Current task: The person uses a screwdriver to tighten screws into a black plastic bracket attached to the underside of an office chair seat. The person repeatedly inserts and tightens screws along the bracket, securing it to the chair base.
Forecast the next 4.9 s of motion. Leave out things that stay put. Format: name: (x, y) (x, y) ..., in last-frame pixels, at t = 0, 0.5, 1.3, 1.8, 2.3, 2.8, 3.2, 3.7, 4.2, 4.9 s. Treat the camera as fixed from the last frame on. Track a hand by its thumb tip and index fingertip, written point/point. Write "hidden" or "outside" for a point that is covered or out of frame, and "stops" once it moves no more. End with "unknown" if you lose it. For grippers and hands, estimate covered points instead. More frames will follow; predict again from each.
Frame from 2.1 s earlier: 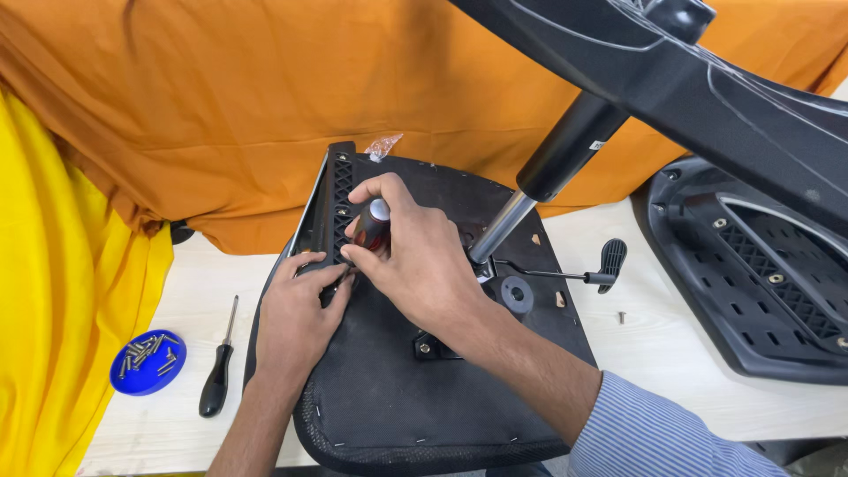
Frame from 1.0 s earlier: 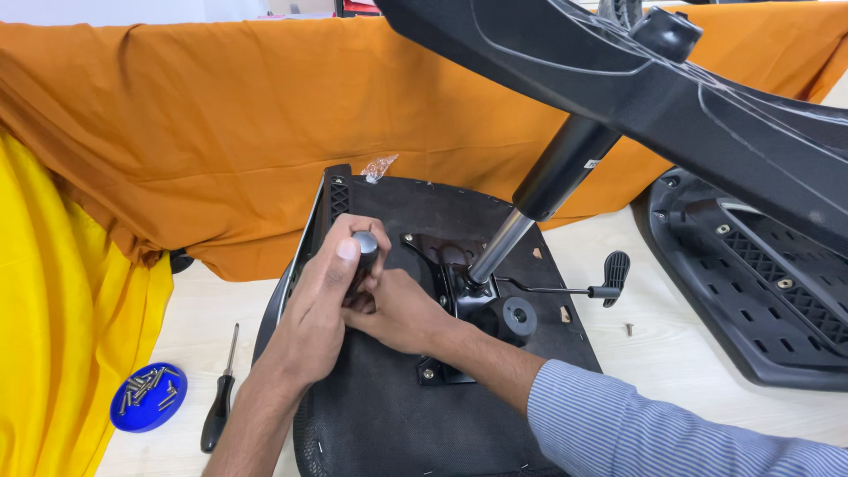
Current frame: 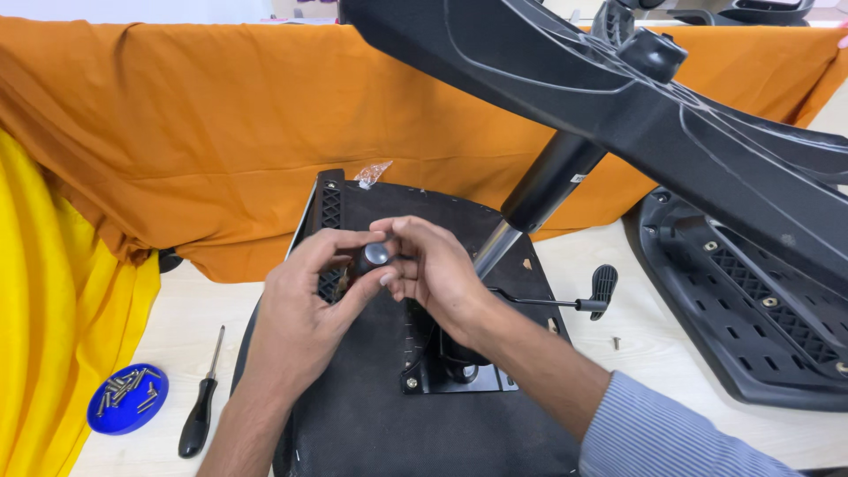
red and black screwdriver with silver cap: (367, 264) (346, 281) (344, 264) (343, 270) (339, 267) (345, 269) (350, 268) (337, 277) (329, 267) (314, 263)
left hand: (388, 278)/(375, 243) (346, 317)/(328, 296) (334, 319)/(320, 312) (333, 321)/(324, 305) (333, 318)/(318, 310) (334, 327)/(324, 302) (336, 327)/(325, 303) (333, 332)/(325, 299) (335, 330)/(324, 305) (343, 284)/(328, 212)
right hand: (400, 215)/(369, 228) (330, 270)/(351, 275) (349, 270)/(332, 254) (350, 278)/(360, 258) (356, 280)/(335, 280) (337, 254)/(348, 247) (371, 271)/(334, 275) (337, 279)/(332, 257) (331, 269)/(320, 261) (306, 229)/(287, 209)

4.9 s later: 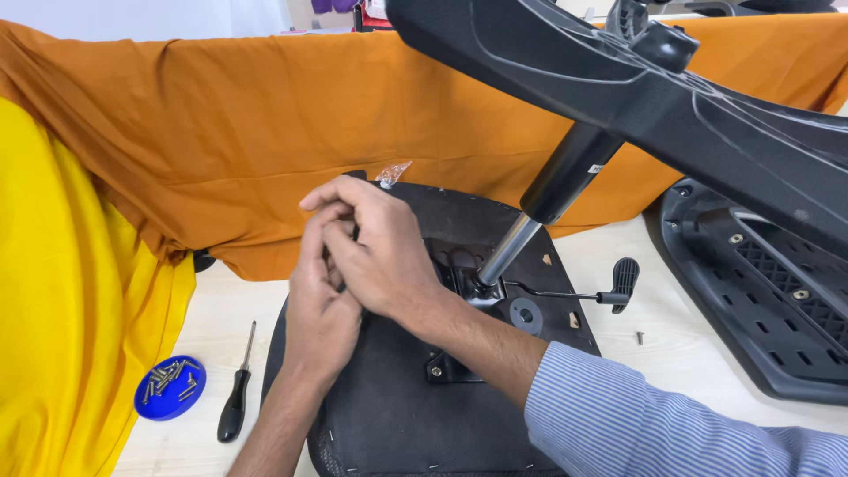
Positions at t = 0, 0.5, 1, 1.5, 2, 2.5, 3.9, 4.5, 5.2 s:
red and black screwdriver with silver cap: (339, 252) (355, 238) (376, 278) (387, 263) (388, 262) (389, 263) (381, 267) (368, 249) (360, 270)
left hand: (367, 271)/(352, 204) (376, 244)/(357, 210) (417, 264)/(410, 246) (399, 210)/(401, 267) (407, 247)/(394, 238) (420, 253)/(419, 261) (384, 243)/(406, 250) (389, 257)/(361, 225) (357, 318)/(344, 296)
right hand: (332, 220)/(313, 202) (385, 245)/(365, 250) (356, 319)/(361, 307) (359, 318)/(376, 318) (366, 318)/(377, 319) (366, 321)/(373, 305) (360, 324)/(361, 306) (360, 246)/(404, 269) (384, 265)/(350, 275)

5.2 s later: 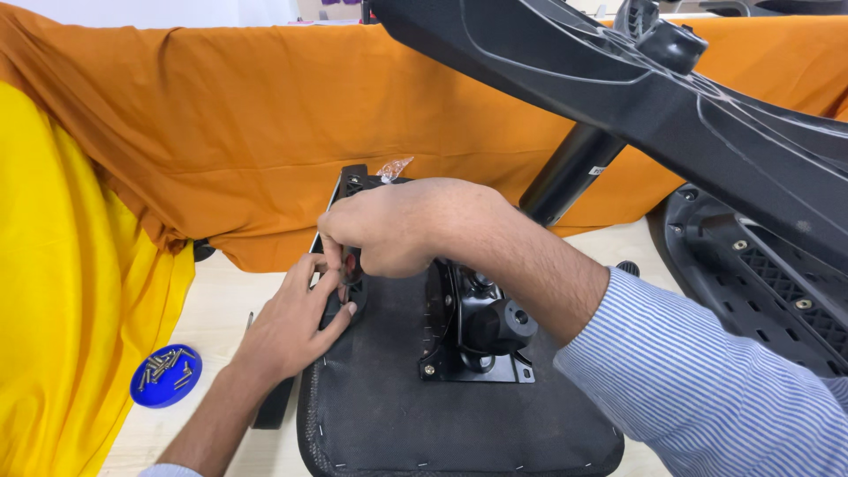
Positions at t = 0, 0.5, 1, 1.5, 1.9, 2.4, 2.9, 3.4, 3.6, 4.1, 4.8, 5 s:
red and black screwdriver with silver cap: (350, 262) (346, 255) (376, 260) (353, 243) (355, 249) (358, 245) (356, 243) (364, 236) (372, 235) (356, 240) stops
right hand: (374, 257)/(340, 267) (335, 247)/(327, 221) (393, 275)/(353, 281) (344, 236)/(348, 234) (359, 261)/(336, 248) (348, 236)/(360, 198) (355, 254)/(336, 224) (369, 260)/(347, 238) (374, 260)/(353, 237) (360, 251)/(337, 230) (357, 237)/(368, 234) (366, 245)/(343, 235)

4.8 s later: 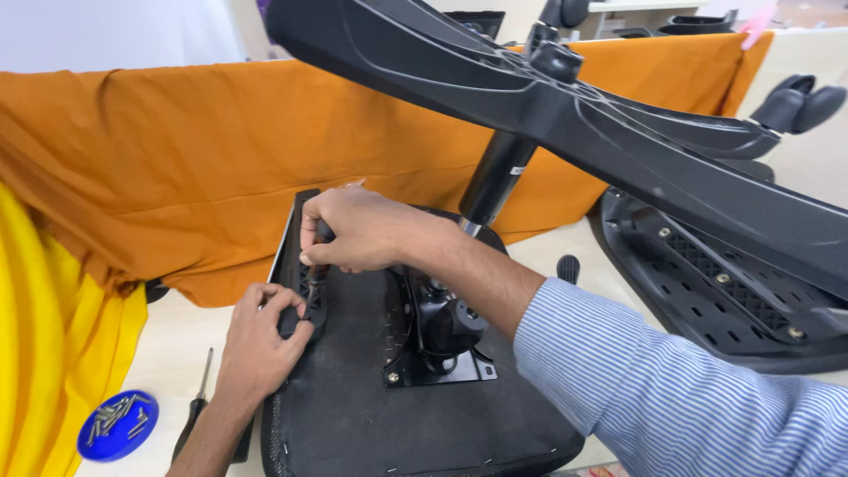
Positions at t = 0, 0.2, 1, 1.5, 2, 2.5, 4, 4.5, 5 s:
red and black screwdriver with silver cap: (319, 256) (314, 258) (282, 257) (322, 266) (323, 276) (306, 272) (317, 265) (304, 265) (300, 265)
left hand: (308, 324)/(297, 310) (304, 328)/(295, 313) (282, 225)/(308, 216) (343, 251)/(349, 252) (331, 255)/(351, 265) (337, 258)/(334, 243) (313, 335)/(295, 315) (308, 333)/(289, 316) (312, 342)/(293, 322)
right hand: (312, 260)/(323, 256) (321, 267)/(297, 258) (280, 284)/(288, 273) (288, 310)/(294, 288) (293, 316)/(305, 300) (314, 306)/(301, 297) (345, 268)/(300, 259) (308, 260)/(307, 248) (311, 274)/(293, 260)

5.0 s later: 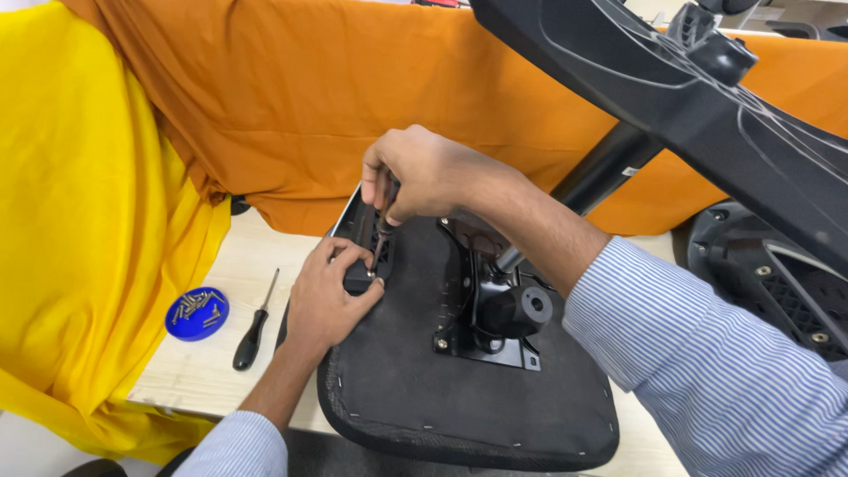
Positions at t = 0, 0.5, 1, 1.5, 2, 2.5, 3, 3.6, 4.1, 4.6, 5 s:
left hand: (379, 285)/(364, 263) (379, 283)/(366, 265) (394, 190)/(402, 164) (408, 209)/(426, 183) (419, 215)/(409, 187) (414, 215)/(425, 188) (403, 229)/(397, 193) (365, 273)/(362, 257) (362, 274)/(358, 258) (365, 271)/(361, 257) (368, 267)/(360, 252)
right hand: (396, 221)/(381, 203) (393, 221)/(385, 207) (383, 228)/(387, 208) (373, 271)/(373, 259) (375, 265)/(381, 256) (393, 245)/(384, 245) (376, 192)/(416, 214) (361, 209)/(381, 203) (402, 226)/(387, 211) (374, 198)/(386, 186) (384, 203)/(397, 198)

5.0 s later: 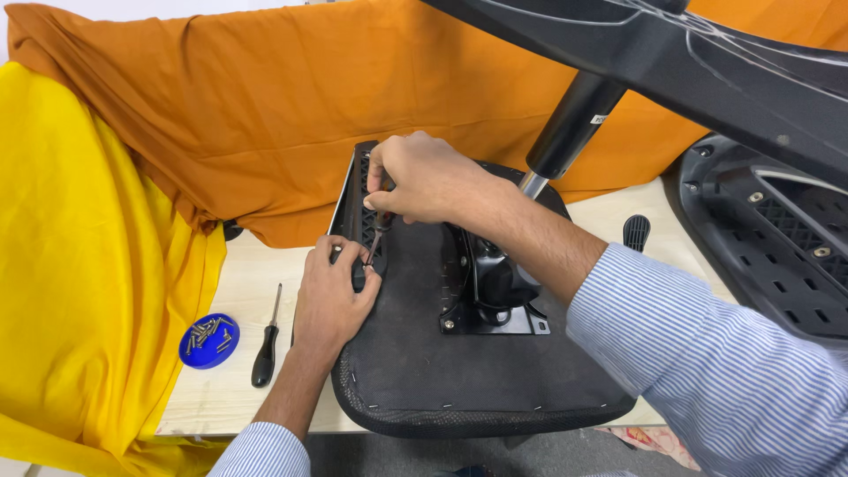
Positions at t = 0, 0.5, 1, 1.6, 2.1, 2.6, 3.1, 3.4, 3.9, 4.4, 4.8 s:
red and black screwdriver with silver cap: (383, 215) (374, 207) (346, 197) (381, 218) (386, 216) (386, 217) (390, 202) (390, 193) (392, 224) (388, 216) (376, 226)
left hand: (372, 270)/(362, 257) (374, 268)/(361, 261) (346, 194)/(370, 163) (380, 198)/(403, 200) (414, 205)/(400, 193) (384, 190)/(412, 193) (410, 194)/(410, 184) (411, 196)/(401, 169) (392, 260)/(372, 231) (375, 283)/(361, 269) (377, 278)/(363, 266)
right hand: (374, 203)/(386, 197) (374, 218)/(358, 194) (351, 230)/(360, 209) (369, 266)/(379, 260) (368, 266)/(378, 244) (360, 271)/(381, 254) (370, 273)/(379, 261) (414, 190)/(399, 203) (379, 212)/(413, 222) (401, 222)/(380, 222) (365, 226)/(374, 222)

